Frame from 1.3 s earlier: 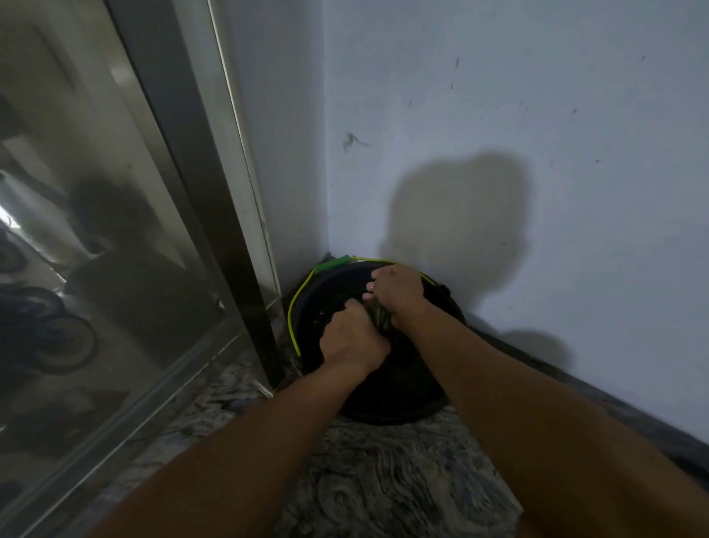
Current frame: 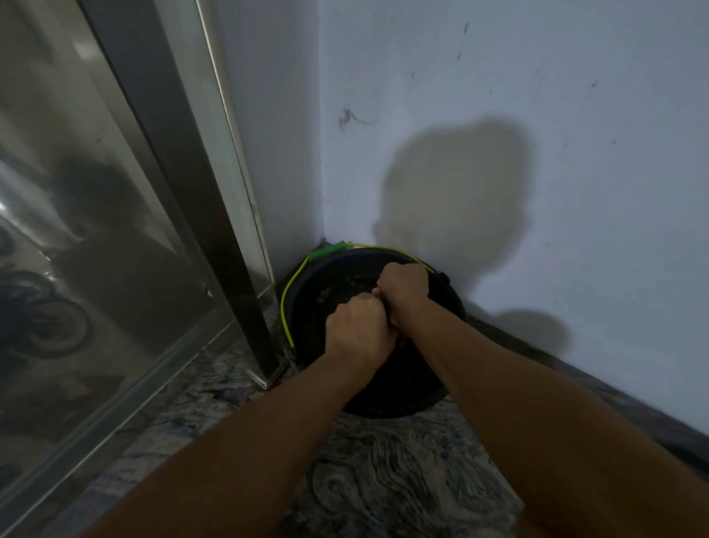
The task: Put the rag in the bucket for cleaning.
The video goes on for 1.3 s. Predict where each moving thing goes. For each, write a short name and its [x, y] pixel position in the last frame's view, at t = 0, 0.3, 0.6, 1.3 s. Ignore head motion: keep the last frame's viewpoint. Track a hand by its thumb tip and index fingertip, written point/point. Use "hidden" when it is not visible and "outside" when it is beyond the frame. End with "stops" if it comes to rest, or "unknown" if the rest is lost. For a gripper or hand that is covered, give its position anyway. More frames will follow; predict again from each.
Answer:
dark green rag: [387, 312] [386, 293] [386, 308] [390, 311]
left hand: [390, 312]/[371, 305] [408, 304]/[393, 322] [409, 323]/[396, 333] [365, 328]/[359, 318]
right hand: [383, 272]/[385, 272] [382, 247]/[370, 254] [377, 252]/[369, 253] [412, 284]/[417, 277]

